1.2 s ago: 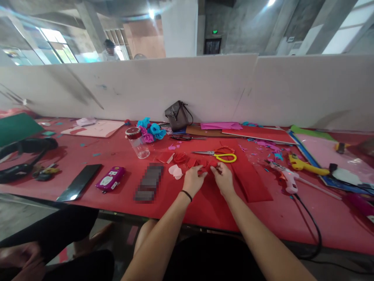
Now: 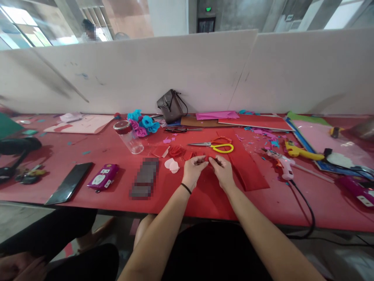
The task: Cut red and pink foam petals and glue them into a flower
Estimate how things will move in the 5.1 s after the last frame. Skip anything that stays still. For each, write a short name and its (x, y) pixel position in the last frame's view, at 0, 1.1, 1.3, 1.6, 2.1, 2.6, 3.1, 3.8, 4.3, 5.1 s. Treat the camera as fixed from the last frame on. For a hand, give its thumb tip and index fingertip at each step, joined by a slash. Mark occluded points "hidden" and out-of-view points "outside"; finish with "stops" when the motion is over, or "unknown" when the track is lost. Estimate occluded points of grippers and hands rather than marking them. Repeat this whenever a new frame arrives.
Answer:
thin wooden stick: (206, 162) (205, 162) (203, 162) (199, 162) (192, 162) (202, 172) (205, 172) stops
red petal: (209, 163) (205, 165) (205, 165) (204, 163) (211, 161) (206, 169) (207, 170) (204, 181) (211, 169) (220, 184)
left hand: (208, 163)/(206, 158) (206, 161)/(203, 165) (205, 161)/(202, 164) (202, 160)/(199, 163) (198, 163)/(192, 164) (211, 174)/(206, 174) (211, 177)/(207, 176) (208, 171)/(204, 171) (212, 173)/(205, 170) (219, 185)/(216, 183)
right hand: (210, 157)/(210, 162) (206, 159)/(208, 163) (206, 159)/(208, 164) (207, 158)/(209, 163) (215, 154)/(215, 155) (208, 167)/(208, 169) (211, 170)/(212, 170) (205, 178)/(202, 181) (209, 175)/(213, 171) (219, 186)/(223, 192)

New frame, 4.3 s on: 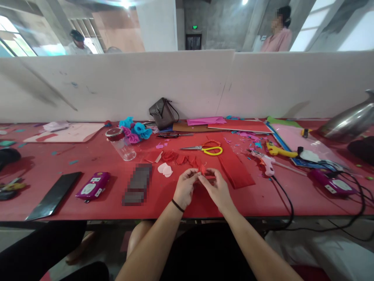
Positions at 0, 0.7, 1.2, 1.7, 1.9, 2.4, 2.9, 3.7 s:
pink hot glue gun: (266, 162) (266, 162) (266, 160) (260, 161) (256, 161) (230, 180) (223, 181) (224, 179)
red petal: (202, 170) (211, 184) (201, 184) stops
left hand: (203, 174)/(197, 172) (211, 185)/(208, 184) (199, 181)/(200, 183) (197, 182)/(199, 182) (197, 182)/(199, 183) (197, 183)/(199, 183) (197, 183)/(200, 184) (198, 186)/(199, 183)
right hand: (201, 176)/(204, 173) (211, 186)/(215, 191) (260, 167)/(268, 166) unknown

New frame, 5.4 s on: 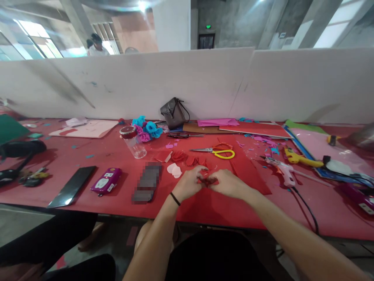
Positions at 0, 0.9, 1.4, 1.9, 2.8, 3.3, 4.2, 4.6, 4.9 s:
thin wooden stick: (202, 177) (200, 165) (209, 172) (207, 174) stops
red petal: (206, 179) (215, 169) (213, 172) stops
left hand: (205, 186)/(209, 173) (198, 170)/(198, 168) (207, 177)/(207, 172) (206, 176)/(207, 173) (206, 177)/(208, 175) (207, 175)/(207, 176) (210, 177)/(209, 178) stops

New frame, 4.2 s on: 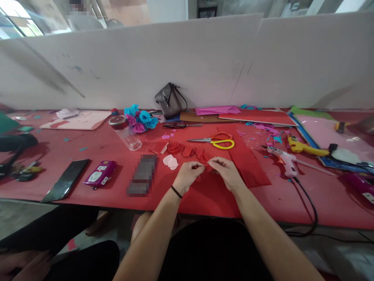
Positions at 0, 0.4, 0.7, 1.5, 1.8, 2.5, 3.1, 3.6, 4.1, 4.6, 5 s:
right hand: (208, 163)/(208, 164) (208, 165)/(208, 165) (208, 166)/(208, 165) (207, 166)/(209, 163) (207, 166)/(210, 160) (208, 166)/(211, 157) (208, 166)/(212, 156) (208, 166)/(213, 155) (209, 165)/(214, 154) (208, 167)/(212, 154) (207, 166)/(209, 164)

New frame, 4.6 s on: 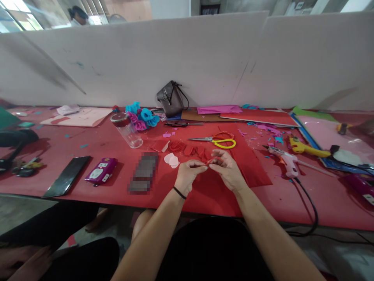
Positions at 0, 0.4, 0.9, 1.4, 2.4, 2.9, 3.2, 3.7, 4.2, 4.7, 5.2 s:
thin wooden stick: (208, 165) (208, 164) (208, 161) (193, 156) (201, 166) stops
red petal: (209, 164) (209, 162) (211, 159) (194, 154) (203, 161) stops
left hand: (210, 168)/(205, 166) (211, 168)/(206, 166) (210, 166)/(204, 165) (195, 155)/(189, 158) (202, 159)/(199, 160) (203, 161)/(200, 159) (202, 161)/(197, 162) (202, 161)/(197, 162) (203, 161)/(200, 161) (203, 161)/(202, 162) (204, 162)/(203, 162)
right hand: (209, 165)/(214, 153) (209, 165)/(211, 163) (218, 155)/(213, 155) (217, 159)/(218, 154) (201, 172)/(200, 174) (202, 172)/(200, 174) (201, 174)/(200, 175) (201, 173)/(199, 175) (200, 174)/(198, 175) (200, 172)/(198, 174) (201, 171)/(201, 176)

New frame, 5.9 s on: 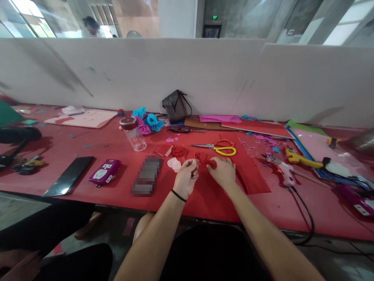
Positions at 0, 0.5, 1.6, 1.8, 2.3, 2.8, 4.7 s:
pink hot glue gun: (285, 169) (285, 169) (292, 163) (267, 166) (233, 183) (226, 183) (274, 167)
thin wooden stick: (195, 162) (204, 165) (202, 170) (202, 171) (202, 175) (201, 176) (201, 169)
red petal: (196, 160) (206, 163) (204, 170) (204, 171) (204, 176) (204, 177) (204, 169)
red petal: (212, 164) (217, 168) (205, 182) (205, 182) (205, 182) (202, 186) (207, 174)
left hand: (199, 160)/(195, 164) (209, 166)/(205, 164) (204, 171)/(201, 174) (205, 175)/(203, 177) (203, 179)/(204, 179) (203, 179)/(205, 180) (203, 173)/(204, 172)
right hand: (210, 165)/(211, 162) (218, 161)/(217, 164) (276, 165)/(285, 170) (261, 176)/(266, 176) (230, 189)/(239, 199) (223, 189)/(227, 195) (272, 167)/(273, 168)

